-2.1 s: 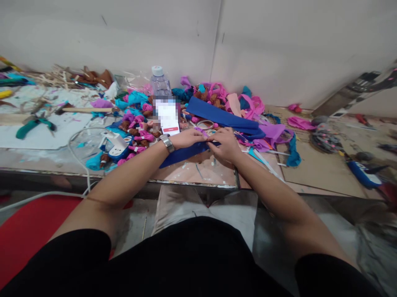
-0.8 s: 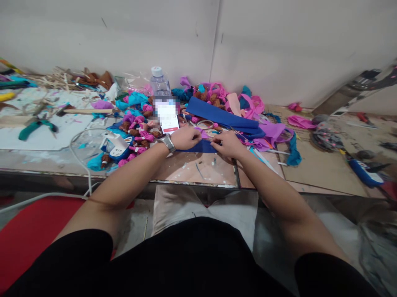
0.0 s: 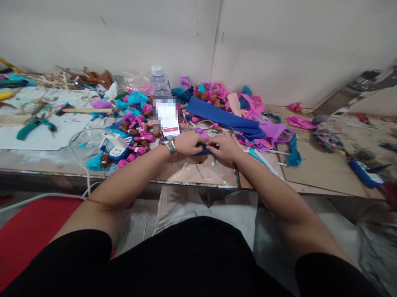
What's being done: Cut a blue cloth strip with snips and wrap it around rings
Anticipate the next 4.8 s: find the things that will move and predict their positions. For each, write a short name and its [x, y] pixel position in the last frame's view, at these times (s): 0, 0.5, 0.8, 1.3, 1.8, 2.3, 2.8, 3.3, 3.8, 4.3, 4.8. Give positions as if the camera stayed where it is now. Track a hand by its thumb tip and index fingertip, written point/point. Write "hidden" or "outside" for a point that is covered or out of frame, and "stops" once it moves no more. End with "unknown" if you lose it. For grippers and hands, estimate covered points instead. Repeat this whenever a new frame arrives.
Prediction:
narrow dark blue cloth strip: [202, 151] [193, 152] [188, 154] [187, 155] [186, 156] [188, 154] [194, 152] [203, 148] [204, 148] stops
left hand: [202, 148]/[202, 149] [203, 144]/[199, 148] [201, 143]/[200, 145] [206, 144]/[204, 147] [207, 143]/[203, 148] [206, 143]/[202, 146] [206, 142]/[204, 145] [206, 141]/[206, 142] [207, 142]/[207, 144] [206, 142]/[205, 143] [205, 145]/[204, 144]

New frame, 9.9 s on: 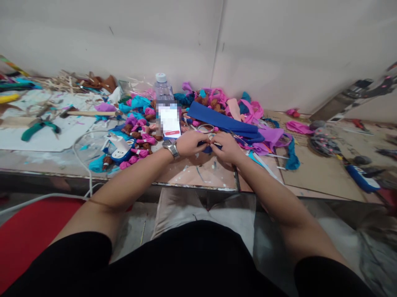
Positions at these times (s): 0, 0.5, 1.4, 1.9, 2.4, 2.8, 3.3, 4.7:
narrow dark blue cloth strip: [206, 149] [206, 147] [206, 145] [206, 141] [206, 141] [208, 142] [210, 136] [206, 148]
left hand: [207, 144]/[206, 145] [205, 145]/[205, 145] [201, 142]/[202, 142] [198, 134]/[198, 135] [195, 132]/[197, 133] [202, 136]/[201, 136] [197, 132]/[195, 134] [208, 146]/[207, 145]
right hand: [212, 146]/[211, 147] [211, 147]/[211, 148] [212, 146]/[214, 148] [216, 142]/[216, 145] [215, 142]/[216, 144] [217, 142]/[217, 144] [223, 136]/[223, 138] [211, 147]/[211, 149]

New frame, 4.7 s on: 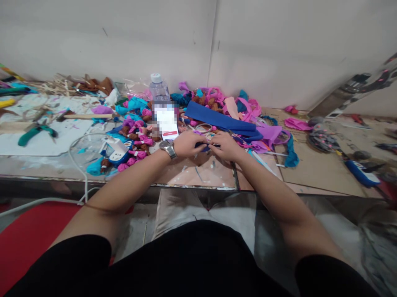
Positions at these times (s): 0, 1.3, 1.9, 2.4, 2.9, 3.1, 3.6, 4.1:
right hand: [209, 146]/[209, 149] [208, 143]/[203, 143] stops

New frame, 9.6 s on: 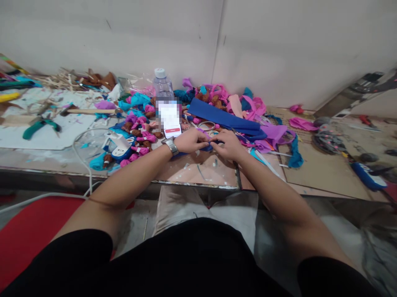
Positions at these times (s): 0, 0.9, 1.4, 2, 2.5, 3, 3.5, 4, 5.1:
narrow dark blue cloth strip: [207, 148] [207, 146] [208, 144] [210, 142] [210, 138] [210, 136] [208, 139] [200, 148] [190, 152]
left hand: [209, 145]/[203, 148] [208, 143]/[202, 148] [209, 141]/[200, 146] [210, 143]/[203, 145] [205, 138]/[200, 142] [206, 137]/[201, 136] [206, 134]/[204, 136] [209, 143]/[207, 145] [209, 144]/[207, 149]
right hand: [211, 144]/[209, 144] [213, 142]/[213, 142] [214, 141]/[213, 141] [216, 139]/[216, 139] [219, 135]/[219, 136] [221, 134]/[220, 134] [220, 134]/[220, 135] [211, 143]/[210, 143] [210, 142]/[207, 141]

